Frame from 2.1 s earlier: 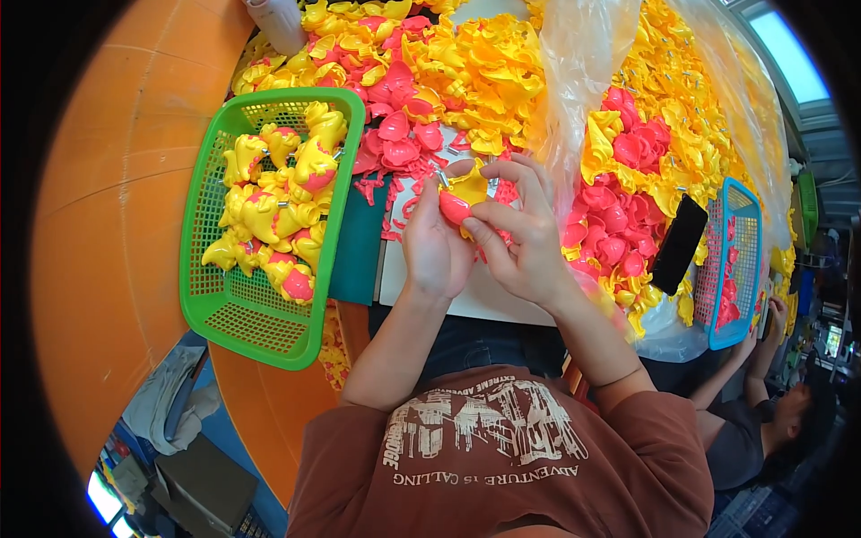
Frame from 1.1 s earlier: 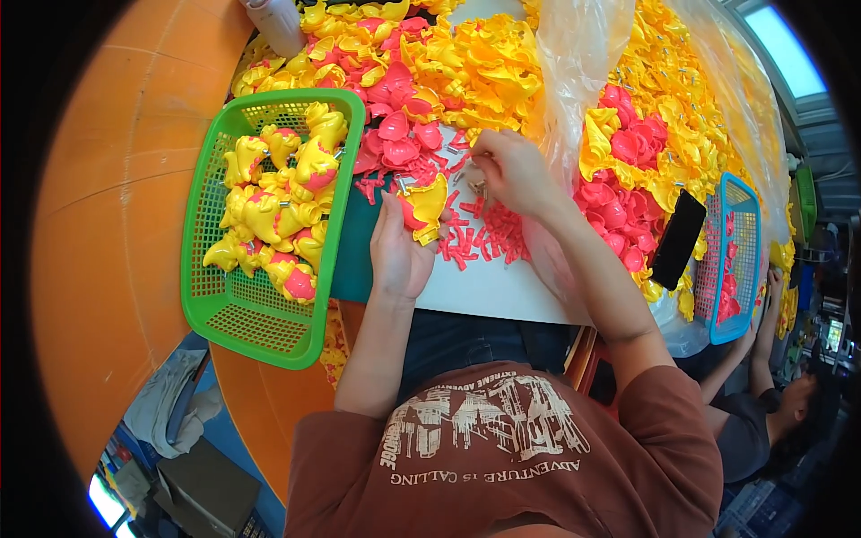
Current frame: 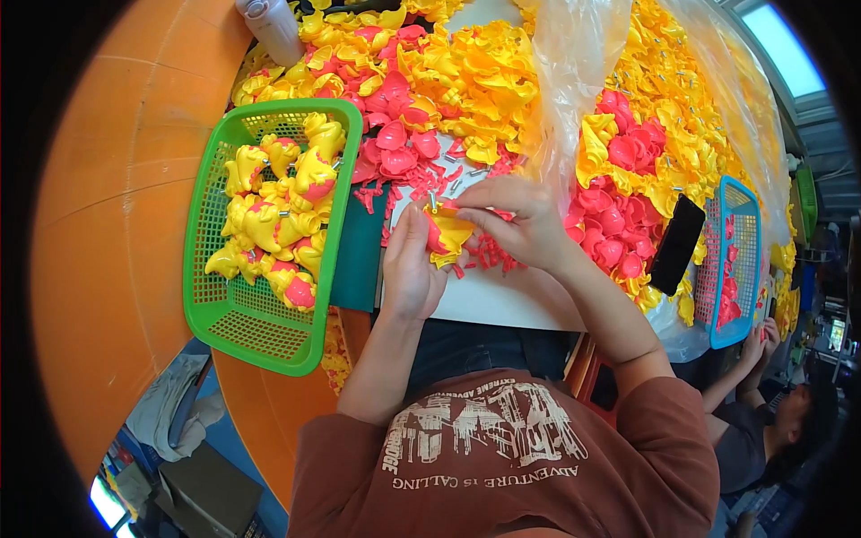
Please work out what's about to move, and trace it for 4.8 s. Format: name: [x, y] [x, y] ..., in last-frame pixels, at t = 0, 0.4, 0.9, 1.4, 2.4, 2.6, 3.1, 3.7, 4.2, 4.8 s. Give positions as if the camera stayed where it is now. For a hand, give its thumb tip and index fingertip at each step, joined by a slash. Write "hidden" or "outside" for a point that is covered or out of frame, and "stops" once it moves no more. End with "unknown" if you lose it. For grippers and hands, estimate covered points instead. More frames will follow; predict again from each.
yellow toy body with pink belly: [447, 235] [434, 223] [425, 210] [412, 217] [424, 208] [423, 201] [423, 198] [476, 223] [476, 206] [486, 208]
yellow plastic toy half shell: hidden hidden hidden hidden hidden hidden [486, 134] [499, 198] [487, 195] [498, 200]
left hand: [410, 208]/[445, 199] [400, 203]/[432, 196] [386, 197]/[421, 184] [375, 204]/[417, 195] [382, 192]/[430, 182] [384, 187]/[432, 179] [388, 184]/[431, 172] [459, 182]/[476, 166] [415, 188]/[470, 167] [435, 200]/[482, 169]
right hand: [469, 216]/[465, 208] [471, 182]/[471, 174] [483, 164]/[488, 156] [488, 160]/[496, 155] [502, 130]/[504, 120] [486, 122]/[489, 119] [486, 127]/[491, 126] [503, 227]/[483, 161] [479, 239]/[484, 182] [484, 248]/[494, 185]

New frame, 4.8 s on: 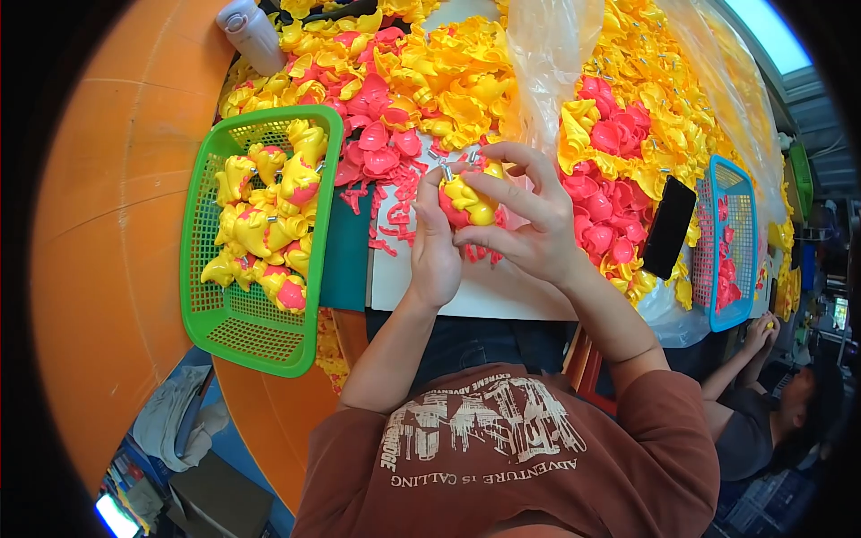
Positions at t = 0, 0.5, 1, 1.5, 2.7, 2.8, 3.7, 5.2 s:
yellow toy body with pink belly: [467, 200] [471, 199] [475, 203] [473, 205] [468, 203] [469, 200] [254, 230] [254, 230]
yellow plastic toy half shell: [478, 191] [480, 189] [484, 193] [481, 200] [478, 197] [479, 194] [259, 237] [259, 237]
yellow toy half with metal pin: hidden hidden [576, 127] [576, 127] [576, 127] [576, 127] [574, 127] [409, 203]
left hand: [412, 195]/[460, 162] [423, 186]/[457, 157] [425, 198]/[458, 160] [442, 217]/[464, 169] [457, 204]/[450, 175] [462, 203]/[451, 172] [311, 168]/[334, 141] [406, 198]/[405, 189]
right hand: [466, 239]/[470, 176] [466, 238]/[473, 174] [466, 252]/[474, 183] [490, 226]/[496, 145] [481, 162]/[458, 171] [486, 158]/[462, 167] [573, 141]/[588, 118] [445, 173]/[442, 165]

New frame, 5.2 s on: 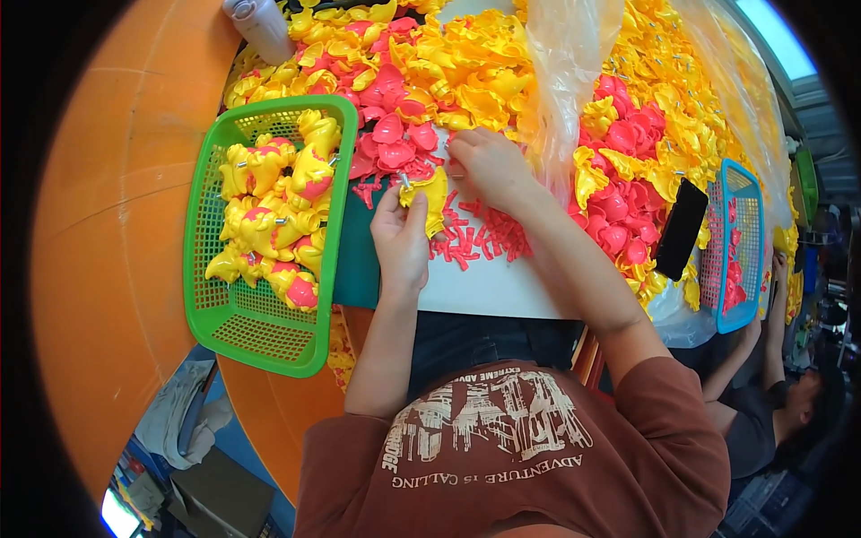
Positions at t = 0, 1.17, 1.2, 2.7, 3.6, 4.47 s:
yellow toy half with metal pin: [426, 198] [398, 202] [401, 200] [456, 177] [431, 181] [462, 173]
pink plastic belly shell: [422, 136] [422, 136] [426, 133] [472, 189] [466, 177] [455, 193]
left hand: [421, 192]/[420, 183] [396, 203]/[401, 191] [395, 201]/[401, 189] [426, 171]/[459, 150] [426, 171]/[442, 156] [411, 178]/[453, 144]
right hand: [460, 168]/[458, 159] [421, 162]/[420, 148] [426, 156]/[426, 140] [490, 186]/[490, 173] [476, 206]/[472, 188] [473, 207]/[471, 197]

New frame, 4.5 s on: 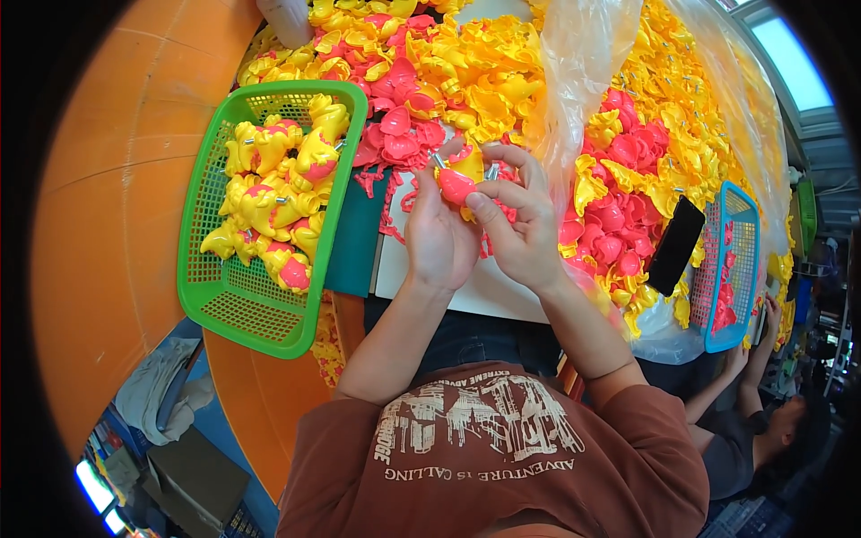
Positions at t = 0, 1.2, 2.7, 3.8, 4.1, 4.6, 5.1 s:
yellow toy half with metal pin: [465, 168] [467, 190] [465, 194] [465, 209] [440, 194] [446, 175] [453, 189]
pink plastic belly shell: [456, 187] [456, 203] [447, 199] [449, 210] [421, 197] [430, 183] hidden
small pink plastic peg: hidden hidden [479, 159] [462, 183] hidden hidden hidden
yellow plastic toy half shell: hidden hidden hidden hidden hidden [504, 102] [449, 154]
left hand: [414, 169]/[459, 141] [431, 182]/[465, 170] [424, 173]/[462, 171] [427, 180]/[463, 181] [405, 176]/[445, 174] [410, 164]/[439, 155] [416, 157]/[434, 141]
right hand: [472, 204]/[471, 194] [490, 199]/[488, 183] [494, 170]/[491, 155] [474, 193]/[466, 184] [474, 136]/[472, 108] [507, 107]/[509, 99] [459, 169]/[450, 130]

